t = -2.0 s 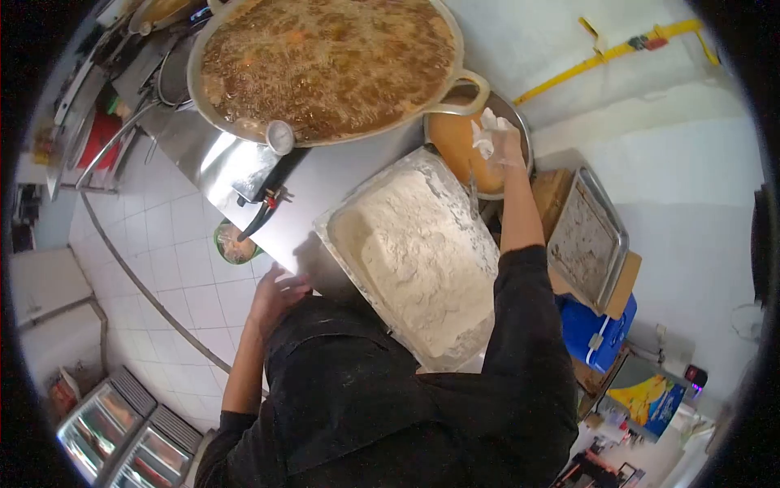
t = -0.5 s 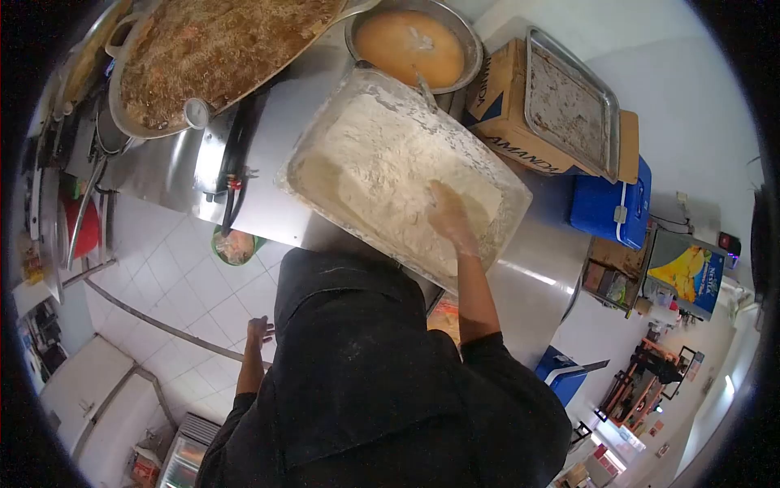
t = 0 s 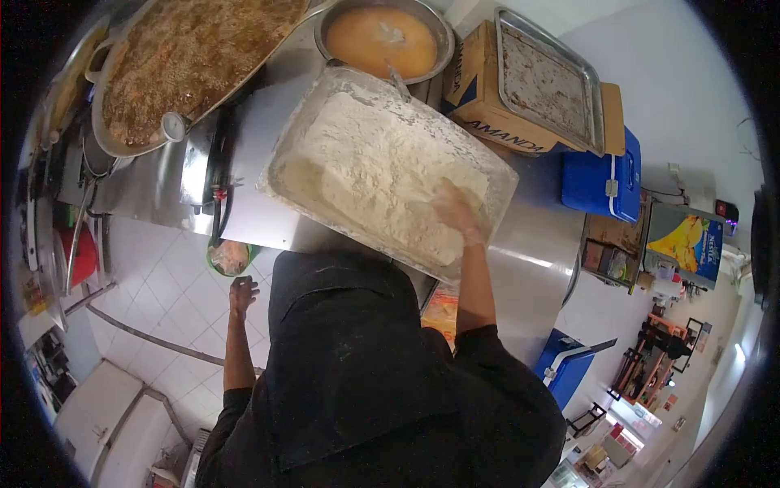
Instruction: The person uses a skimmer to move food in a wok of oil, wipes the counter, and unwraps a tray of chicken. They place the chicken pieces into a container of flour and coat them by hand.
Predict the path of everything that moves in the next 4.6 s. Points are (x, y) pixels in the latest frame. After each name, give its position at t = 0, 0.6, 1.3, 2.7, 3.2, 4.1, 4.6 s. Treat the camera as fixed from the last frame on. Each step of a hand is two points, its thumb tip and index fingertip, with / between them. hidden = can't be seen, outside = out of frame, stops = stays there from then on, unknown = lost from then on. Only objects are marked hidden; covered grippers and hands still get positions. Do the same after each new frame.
floured chicken piece: hidden (436, 201) (405, 42) hidden hidden hidden hidden
left hand: (249, 277)/(250, 279) (260, 301)/(261, 304) (263, 311)/(266, 315) (268, 310)/(270, 312) (259, 295)/(262, 297) (259, 300)/(262, 302) (260, 303)/(264, 306)
right hand: (433, 202)/(432, 186) (440, 209)/(435, 196) (406, 39)/(416, 48) (411, 226)/(422, 197) (401, 199)/(417, 176) (443, 198)/(445, 178) (388, 210)/(394, 196)

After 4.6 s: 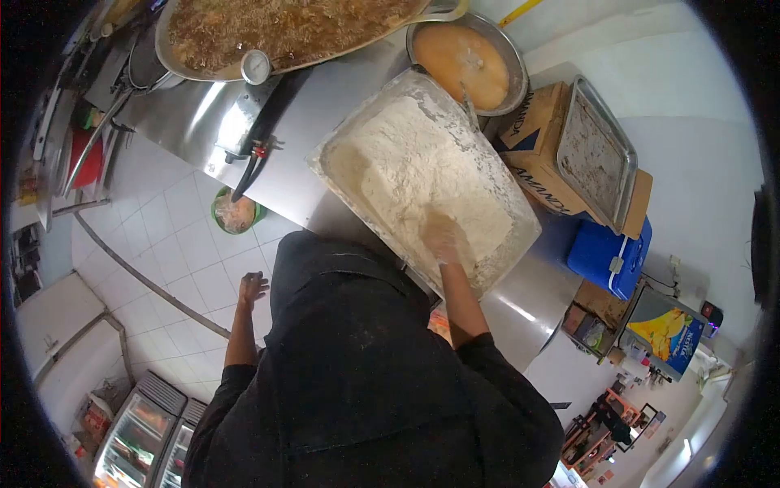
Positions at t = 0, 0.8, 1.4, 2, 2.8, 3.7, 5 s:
floured chicken piece: hidden (478, 223) (478, 89) hidden hidden hidden hidden
floured chicken piece: hidden hidden hidden (468, 241) (481, 87) hidden hidden
left hand: (260, 272)/(261, 275) (258, 264)/(259, 267) (253, 279)/(256, 280) (250, 245)/(251, 247) (261, 297)/(262, 299) (345, 191)/(353, 203) (346, 193)/(353, 202)
right hand: (417, 222)/(427, 211) (472, 229)/(483, 218) (500, 93)/(504, 94) (459, 243)/(463, 234) (499, 81)/(503, 79) (419, 196)/(424, 188) (443, 228)/(454, 224)

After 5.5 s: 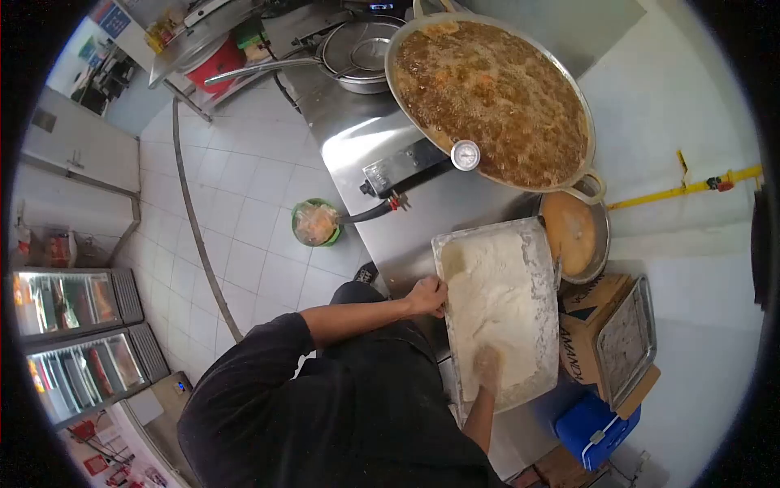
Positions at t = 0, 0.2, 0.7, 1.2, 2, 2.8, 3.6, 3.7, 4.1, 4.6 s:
left hand: (448, 284)/(443, 293) (448, 283)/(444, 295) (441, 313)/(439, 292) (450, 282)/(448, 291) (451, 283)/(449, 292) (447, 285)/(445, 292) (450, 285)/(448, 294) (449, 285)/(447, 294) (449, 284)/(447, 293) (491, 296)/(478, 306)
right hand: (487, 350)/(495, 347) (491, 369)/(499, 371) (491, 364)/(487, 356) (510, 344)/(492, 330) (515, 277)/(522, 277) (439, 267)/(442, 266) (498, 373)/(511, 367) (486, 368)/(497, 364) (505, 349)/(513, 347) (501, 337)/(508, 339)

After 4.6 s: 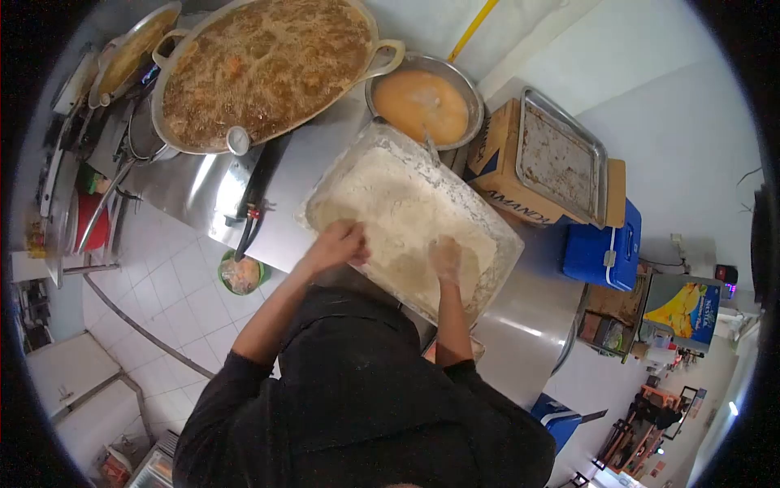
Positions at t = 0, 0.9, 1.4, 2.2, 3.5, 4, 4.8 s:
metal mesh skimmer: (430, 145) (429, 112) (432, 111) (457, 131) (436, 223) (461, 128) (450, 119)
scoop of battered chicken pieces: hidden (424, 99) (436, 93) hidden (396, 218) (380, 232) (380, 232)
left hand: (363, 225)/(364, 240) (296, 260)/(311, 271) (261, 336)/(273, 344) (274, 339)/(280, 344) (274, 337)/(279, 341) (267, 325)/(271, 331) (274, 353)/(281, 356)
right hand: (434, 242)/(443, 238) (436, 115)/(430, 117) (444, 124)/(437, 125) (461, 125)/(446, 140) (449, 295)/(453, 290) (480, 199)/(485, 191) (483, 132)/(493, 141)

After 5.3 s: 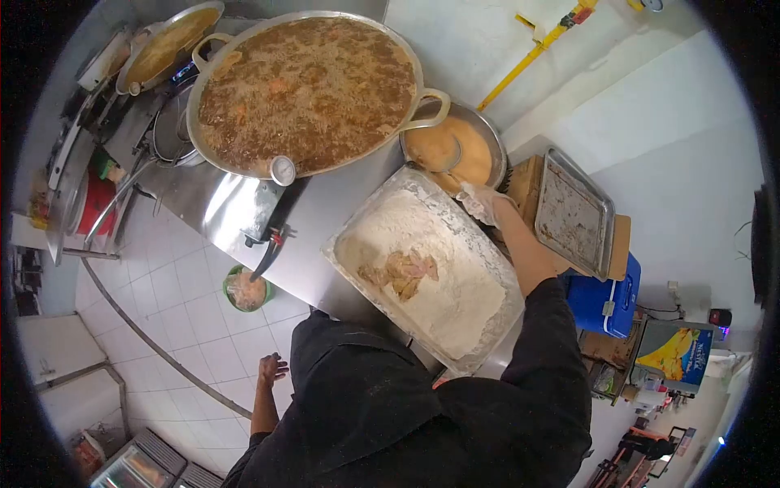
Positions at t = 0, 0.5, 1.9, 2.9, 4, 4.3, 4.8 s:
metal mesh skimmer: (451, 170) (448, 163) (449, 171) (459, 171) (467, 290) (471, 246) (470, 196)
scoop of battered chicken pieces: hidden (429, 139) (431, 145) (446, 146) (416, 275) stops
left hand: (276, 353)/(281, 359) (277, 360)/(281, 363) (274, 358)/(280, 361) (273, 351)/(279, 354) (277, 354)/(280, 360) (271, 338)/(275, 344) (275, 371)/(282, 374)
right hand: (464, 188)/(465, 202) (462, 183)/(455, 196) (460, 186)/(458, 198) (463, 191)/(458, 202) (460, 361)/(467, 353) (476, 307)/(468, 316) (480, 184)/(487, 183)

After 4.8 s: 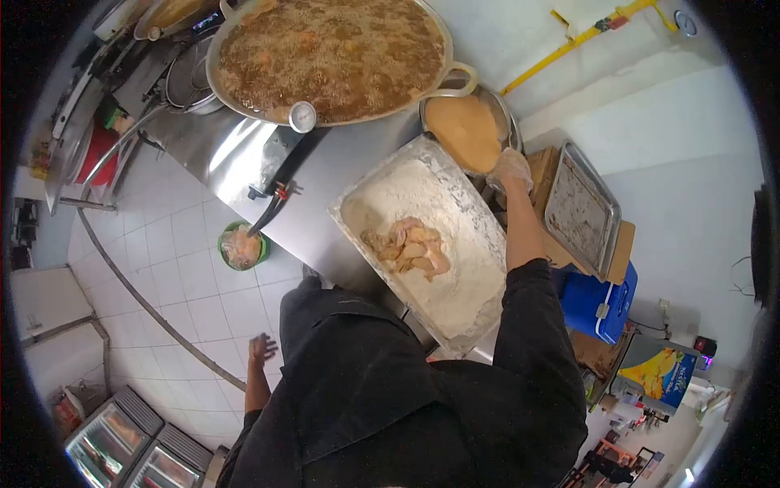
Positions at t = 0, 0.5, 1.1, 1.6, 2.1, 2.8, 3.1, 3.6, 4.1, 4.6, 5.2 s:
metal mesh skimmer: (485, 173) (464, 136) (504, 127) (501, 156) (482, 162) (456, 140) (468, 140) (481, 168) stops
left hand: (263, 332)/(269, 336) (257, 321)/(263, 326) (264, 330)/(272, 332) (265, 320)/(271, 324) (264, 314)/(270, 319) (272, 335)/(276, 334) (265, 317)/(271, 320) (327, 213)/(331, 211) (319, 225)/(332, 234) (321, 239)/(326, 236) (320, 239)/(326, 238)
right hand: (495, 164)/(503, 164) (471, 155)/(466, 164) (508, 166)/(514, 167) (531, 176)/(536, 181) (494, 176)/(498, 189) (468, 164)/(462, 173) (480, 167)/(470, 181) (449, 302)/(450, 307) (445, 251)/(452, 255) (382, 244)/(382, 237) (369, 259)/(374, 257)

